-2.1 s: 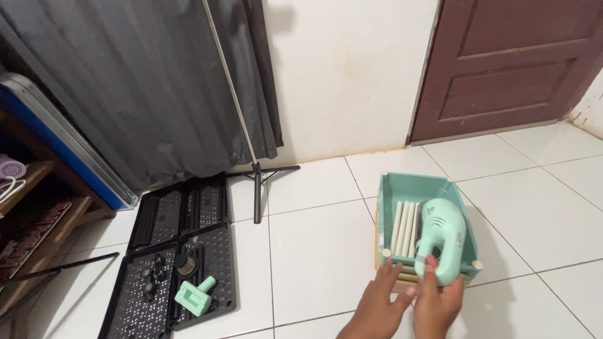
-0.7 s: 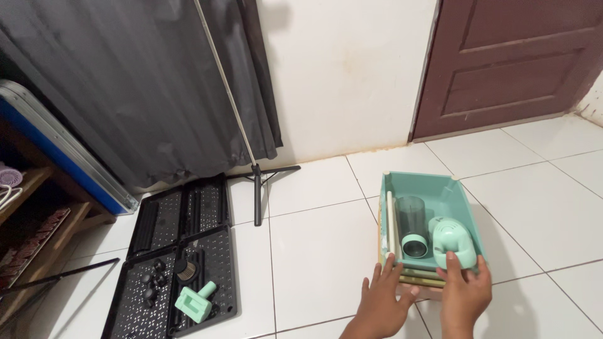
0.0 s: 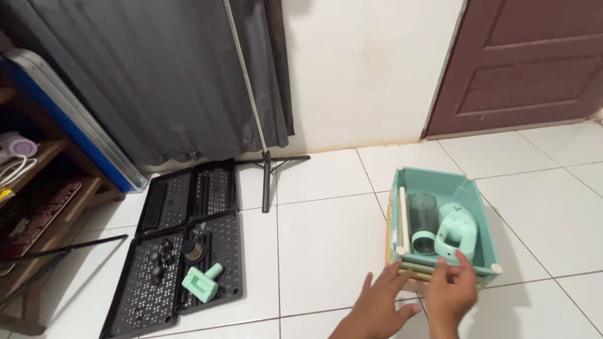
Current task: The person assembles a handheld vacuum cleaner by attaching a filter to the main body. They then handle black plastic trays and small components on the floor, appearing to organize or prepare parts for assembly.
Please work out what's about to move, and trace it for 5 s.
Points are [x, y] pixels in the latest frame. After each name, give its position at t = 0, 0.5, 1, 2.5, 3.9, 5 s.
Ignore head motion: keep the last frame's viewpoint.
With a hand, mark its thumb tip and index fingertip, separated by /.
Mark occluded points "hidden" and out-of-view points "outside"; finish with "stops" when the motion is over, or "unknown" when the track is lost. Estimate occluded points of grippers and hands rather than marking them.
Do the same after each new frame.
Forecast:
pleated vacuum filter with black rim: [193, 250] [193, 250] [193, 250] [193, 250] [322, 272] [325, 289]
mint green T-shaped vacuum nozzle: [202, 282] [202, 282] [202, 282] [317, 293] [374, 271] [412, 277]
left hand: [418, 311]/[409, 272] [266, 290]/[247, 274] [236, 303]/[226, 293] [210, 264]/[196, 246] [307, 279]/[308, 262] [313, 299]/[324, 282]
right hand: [441, 261]/[456, 253] [360, 280]/[364, 266] [325, 300]/[327, 287] [336, 296]/[335, 281] [367, 286]/[366, 267] [373, 274]/[381, 273]

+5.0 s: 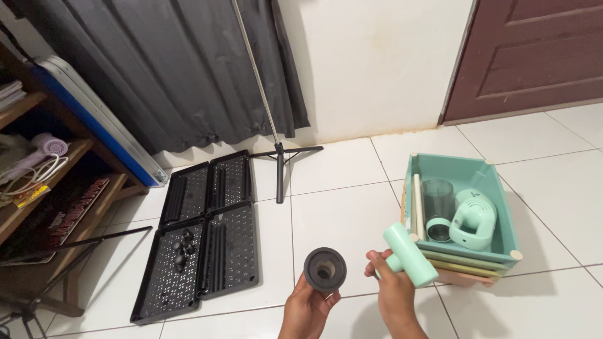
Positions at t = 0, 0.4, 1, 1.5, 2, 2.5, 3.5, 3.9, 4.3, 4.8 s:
pleated vacuum filter with black rim: [325, 269] [342, 275] [342, 280] [342, 277] [339, 279] [318, 272] [334, 268] [335, 270] [324, 266] [325, 266]
mint green T-shaped vacuum nozzle: [408, 255] [383, 263] [387, 261] [389, 258] [387, 260] [357, 282] [373, 266] [373, 266] [365, 273] [363, 277]
left hand: [313, 278]/[325, 262] [315, 266]/[333, 257] [326, 265]/[342, 269] [350, 273]/[349, 268] [357, 287]/[350, 266] [306, 265]/[328, 268] [339, 274]/[326, 251] [340, 276]/[336, 252] [329, 271]/[323, 249] [326, 277]/[319, 255]
right hand: [372, 254]/[380, 253] [354, 264]/[358, 262] [357, 262]/[364, 265] [358, 262]/[365, 259] [357, 264]/[361, 261] [332, 285]/[333, 266] [348, 271]/[349, 266] [348, 272]/[346, 268] [338, 277]/[334, 266] [335, 279]/[337, 263]

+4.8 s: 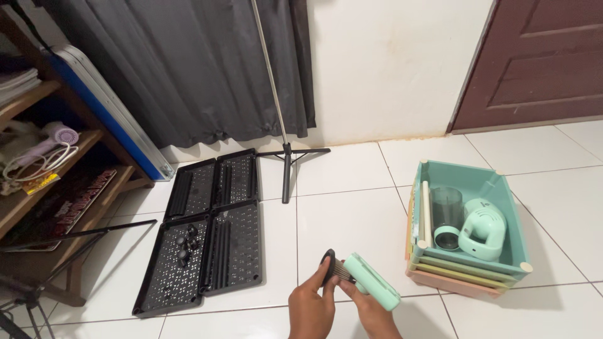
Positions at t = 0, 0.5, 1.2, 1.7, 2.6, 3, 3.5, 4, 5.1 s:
pleated vacuum filter with black rim: [334, 268] [326, 273] [332, 268] [347, 289] [384, 284] [383, 283] [380, 280] [370, 285] [370, 285]
mint green T-shaped vacuum nozzle: [371, 282] [366, 284] [364, 283] [386, 271] [437, 229] [444, 238] stops
left hand: [334, 280]/[328, 258] [330, 279]/[318, 260] [329, 280]/[322, 278] [339, 280]/[337, 287] [375, 285]/[376, 290] [383, 296]/[373, 288] [383, 298]/[373, 286] [370, 296]/[361, 287] [374, 292]/[360, 286]
right hand: [343, 283]/[345, 267] [341, 285]/[342, 266] [342, 282]/[347, 268] [362, 271]/[363, 273] [449, 244]/[451, 250] [478, 251]/[500, 252] [388, 264]/[385, 265] [478, 246]/[505, 244] [468, 248]/[470, 245]

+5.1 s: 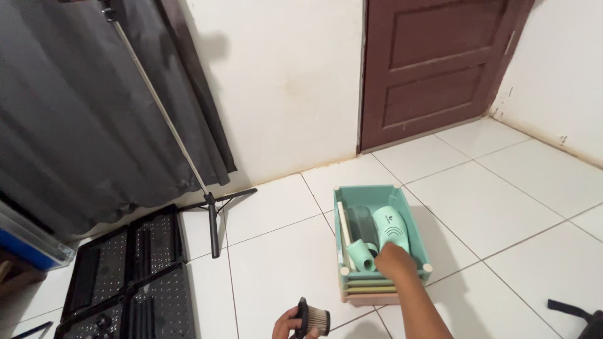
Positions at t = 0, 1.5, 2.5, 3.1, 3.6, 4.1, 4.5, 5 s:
mint green handheld vacuum body: [392, 232] [378, 211] outside outside outside outside outside outside
pleated vacuum filter with black rim: [313, 319] [249, 305] outside outside outside outside outside outside
left hand: [317, 326]/[303, 324] [243, 309]/[248, 310] outside outside outside outside outside outside
right hand: [385, 259]/[386, 254] [381, 224]/[399, 214] outside/[272, 338] outside outside outside outside outside

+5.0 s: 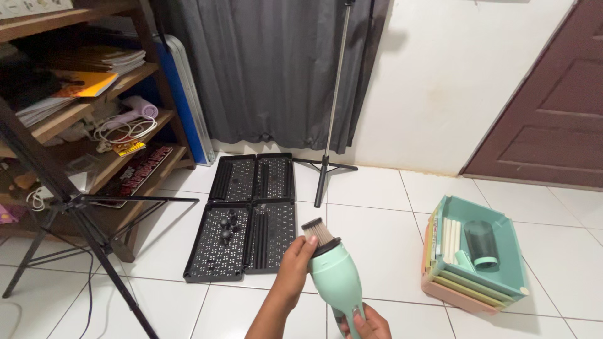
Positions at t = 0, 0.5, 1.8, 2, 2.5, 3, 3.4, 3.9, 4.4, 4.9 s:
mint green handheld vacuum body: [337, 282] [328, 274] [336, 280] [335, 280] [336, 280] [336, 281] [336, 282] [337, 280] [332, 284] [344, 287]
pleated vacuum filter with black rim: [319, 235] [309, 228] [320, 230] [319, 231] [320, 231] [321, 233] [321, 233] [320, 231] [308, 232] [311, 238]
left hand: [312, 238]/[324, 243] [302, 233]/[317, 238] [311, 236]/[326, 244] [313, 237]/[325, 245] [314, 237]/[327, 242] [314, 238]/[325, 236] [314, 239]/[328, 242] [312, 237]/[321, 246] [293, 233]/[321, 233] [294, 235]/[319, 232]
right hand: [358, 312]/[347, 306] [347, 300]/[333, 302] [351, 296]/[336, 304] [351, 297]/[336, 307] [352, 297]/[336, 306] [351, 300]/[338, 306] [352, 304]/[340, 305] [353, 306]/[341, 304] [353, 316]/[339, 308] [366, 319]/[345, 314]

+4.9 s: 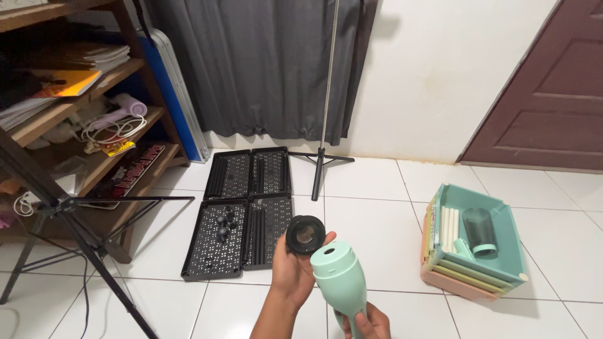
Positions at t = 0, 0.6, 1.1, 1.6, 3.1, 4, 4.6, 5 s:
mint green handheld vacuum body: [341, 282] [344, 289] [357, 297] [352, 305] [353, 301] [485, 235] [466, 235] [477, 235]
pleated vacuum filter with black rim: [305, 234] [304, 235] [306, 240] [308, 243] [320, 242] [335, 248] [348, 252] [350, 242]
left hand: [288, 231]/[313, 227] [287, 233]/[317, 227] [288, 237]/[318, 235] [292, 239]/[321, 240] [318, 243]/[329, 248] [333, 250]/[336, 253] [339, 254]/[331, 243] [342, 249]/[339, 248]
right hand: [363, 313]/[343, 308] [367, 319]/[348, 312] [392, 325]/[355, 317] [389, 331]/[360, 314] [369, 315]/[369, 301] [472, 254]/[482, 254] [460, 247]/[472, 236] [450, 241]/[464, 228]

